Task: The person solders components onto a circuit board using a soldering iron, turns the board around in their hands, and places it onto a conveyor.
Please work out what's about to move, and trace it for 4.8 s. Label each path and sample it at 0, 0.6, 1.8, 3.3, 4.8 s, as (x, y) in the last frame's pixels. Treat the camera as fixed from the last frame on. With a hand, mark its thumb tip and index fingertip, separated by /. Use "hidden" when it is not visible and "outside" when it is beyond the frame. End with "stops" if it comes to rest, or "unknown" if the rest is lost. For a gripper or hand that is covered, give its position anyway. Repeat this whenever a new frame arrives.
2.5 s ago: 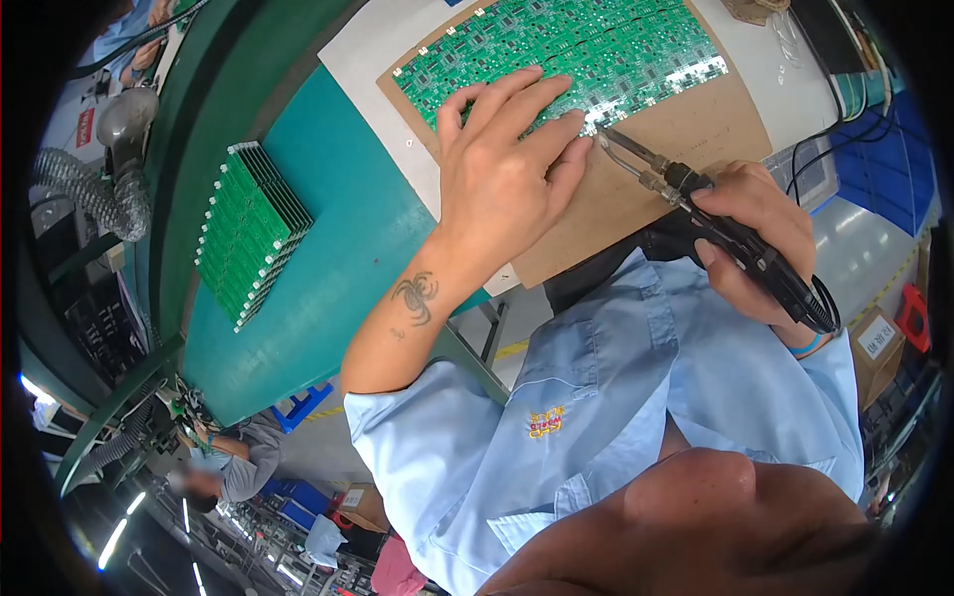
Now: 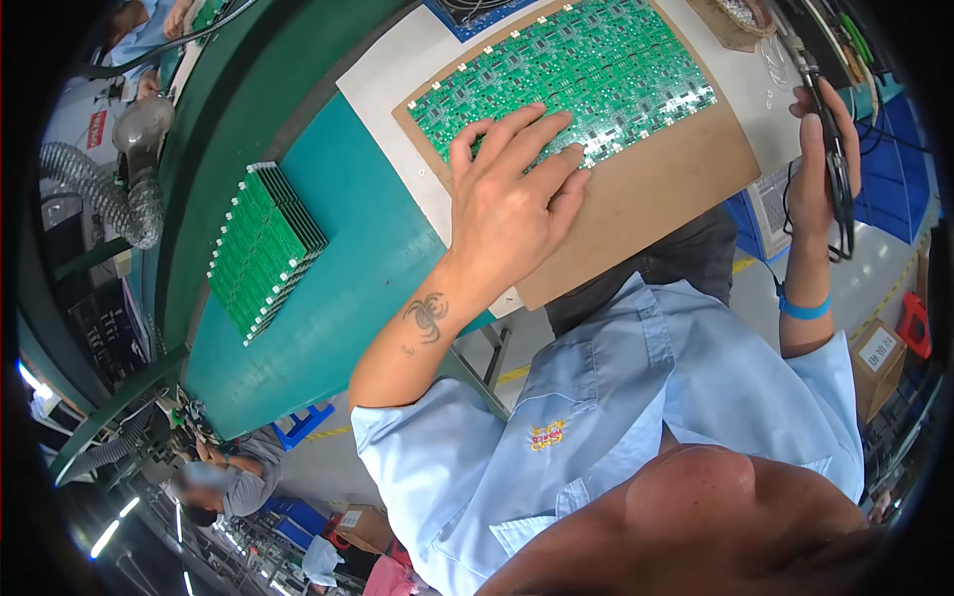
black soldering iron: (824, 127) (744, 194) (680, 259) (665, 275) (659, 280)
right hand: (788, 114)/(790, 74) (733, 223)/(728, 162) (662, 282)/(645, 232) (650, 296)/(624, 249) (645, 298)/(617, 251)

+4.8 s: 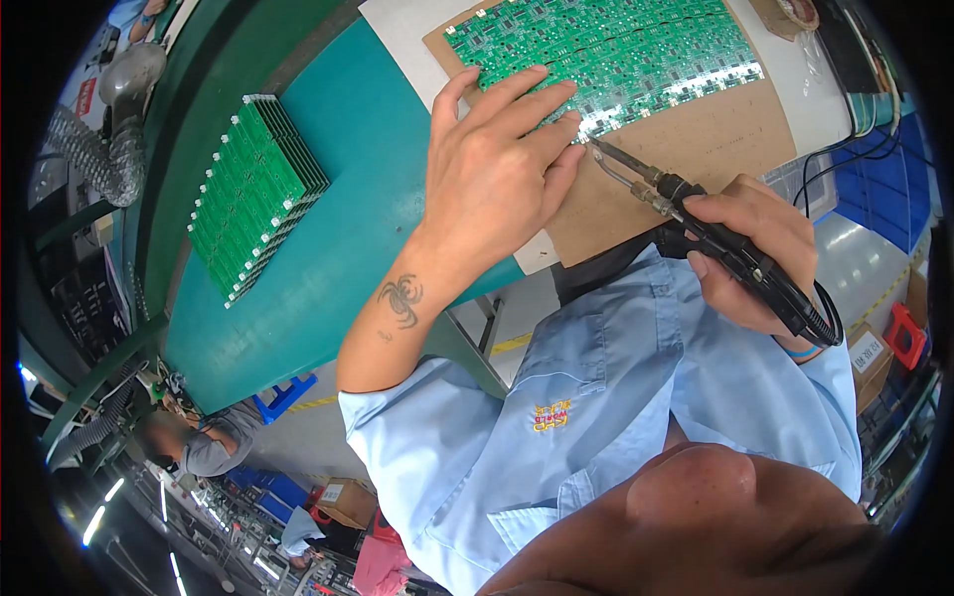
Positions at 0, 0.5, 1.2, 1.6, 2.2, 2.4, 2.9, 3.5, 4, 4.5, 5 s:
black soldering iron: (720, 238) (714, 232) (731, 234) (819, 158) (853, 116) (835, 95) (841, 106) (838, 112) (815, 139) (803, 143) (807, 139)
right hand: (698, 259)/(684, 202) (695, 255)/(679, 195) (706, 260)/(701, 199) (786, 177)/(802, 117) (832, 89)/(841, 61) (819, 70)/(826, 46) (824, 74)/(837, 55) (819, 79)/(831, 56) (777, 150)/(805, 104) (759, 173)/(788, 112) (762, 169)/(789, 109)

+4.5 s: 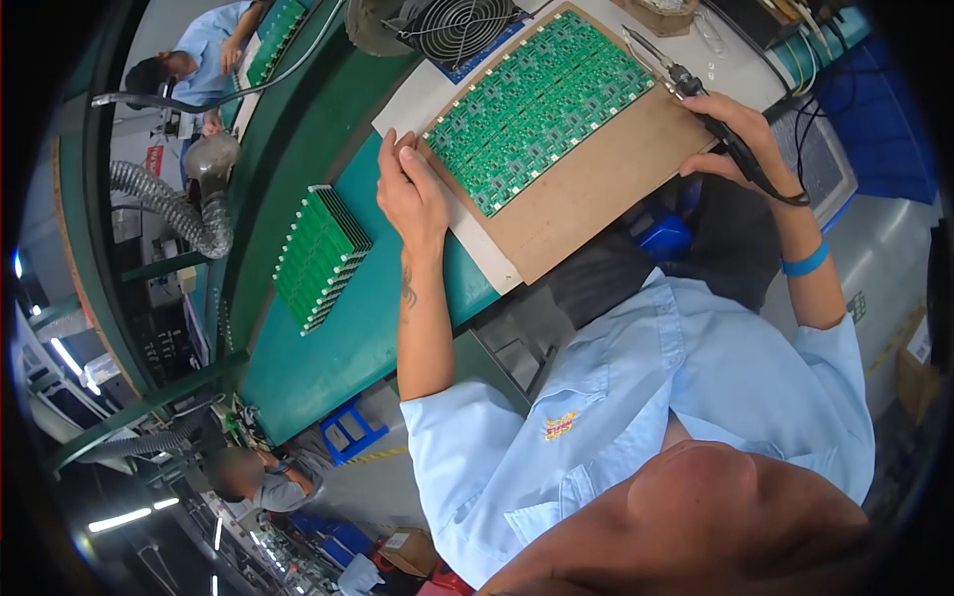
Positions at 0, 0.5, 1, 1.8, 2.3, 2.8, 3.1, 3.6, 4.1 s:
black soldering iron: (715, 124) (721, 119) (728, 116) (729, 120) (729, 116) (748, 124) (681, 195) (639, 228) (616, 242)
left hand: (410, 150)/(396, 131) (411, 158)/(396, 134) (417, 160)/(401, 131) (421, 165)/(403, 134) (427, 162)/(407, 131) (493, 160)/(484, 133) (529, 174)/(529, 154) (528, 199)/(526, 170) (513, 216)/(517, 179)
right hand: (688, 171)/(684, 104) (694, 165)/(689, 100) (699, 165)/(697, 99) (698, 170)/(695, 102) (696, 163)/(692, 96) (714, 147)/(713, 96) (671, 222)/(647, 177) (634, 247)/(600, 211) (614, 262)/(577, 224)

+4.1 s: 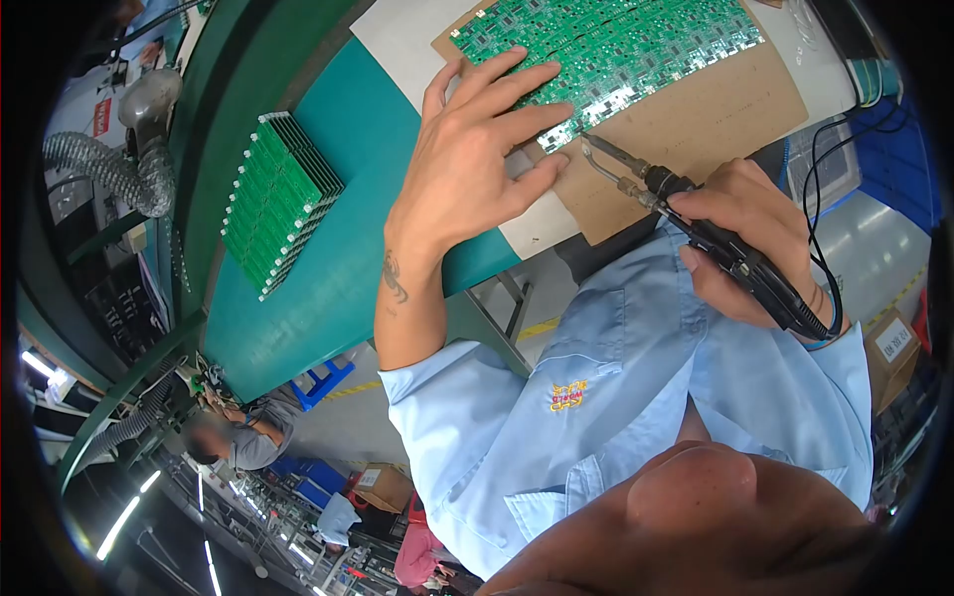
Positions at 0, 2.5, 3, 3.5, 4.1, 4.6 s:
black soldering iron: (710, 234) (699, 231) (697, 231) (735, 210) (858, 81) (828, 106)
right hand: (693, 252)/(670, 203) (679, 248)/(656, 198) (678, 248)/(655, 199) (709, 232)/(692, 175) (827, 43)/(830, 13) (802, 97)/(807, 56)

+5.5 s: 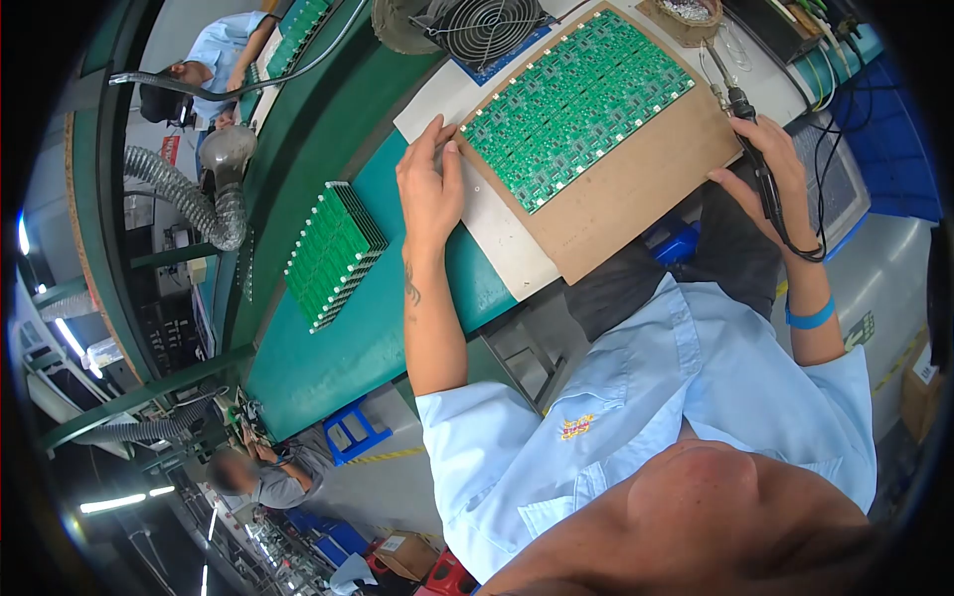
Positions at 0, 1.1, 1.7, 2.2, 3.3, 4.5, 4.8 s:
black soldering iron: (753, 149) (755, 172) (754, 169) (718, 81) (754, 115) (726, 211) (724, 201)
green circuit board panel: (575, 106) (575, 106) (575, 106) (575, 106) (575, 106) (568, 181) (570, 186)
brown cardboard sheet: (598, 140) (598, 140) (598, 140) (598, 140) (598, 140) (598, 193) (599, 196)
left hand: (452, 148)/(441, 123) (443, 149)/(436, 127) (430, 148)/(423, 129) (413, 146)/(414, 129) (423, 143)/(417, 128) (451, 268)/(432, 249) (465, 291)/(446, 270)
right hand: (718, 169)/(731, 117) (710, 196)/(731, 143) (712, 195)/(728, 139) (689, 107)/(685, 64) (721, 135)/(732, 94) (700, 220)/(712, 192) (700, 208)/(709, 180)

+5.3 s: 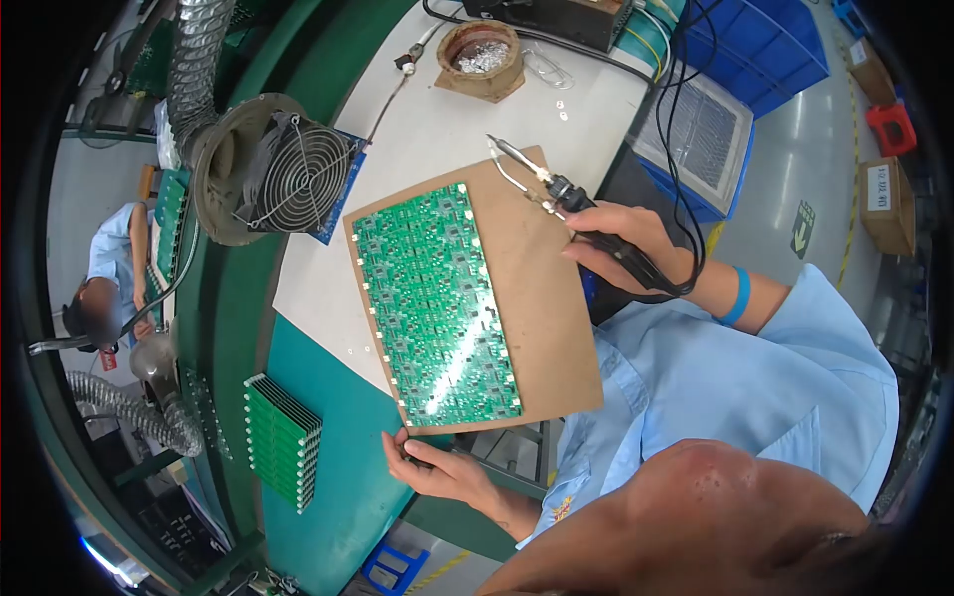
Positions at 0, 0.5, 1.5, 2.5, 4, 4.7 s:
black soldering iron: (599, 229) (598, 237) (613, 298) (622, 285) (603, 200) (660, 197)
green circuit board panel: (437, 307) (433, 308) (437, 310) (445, 324) (475, 327) (495, 293)
brown cardboard sheet: (474, 297) (474, 295) (473, 292) (479, 298) (492, 296) (499, 262)
left hand: (406, 444)/(384, 431) (404, 446)/(383, 433) (409, 445)/(389, 433) (442, 459)/(414, 451) (539, 452)/(501, 421) (597, 398)/(573, 360)
right hand: (572, 255)/(562, 224) (571, 259)/(567, 228) (587, 323)/(585, 300) (600, 317)/(600, 291) (578, 229)/(560, 190) (629, 223)/(631, 179)

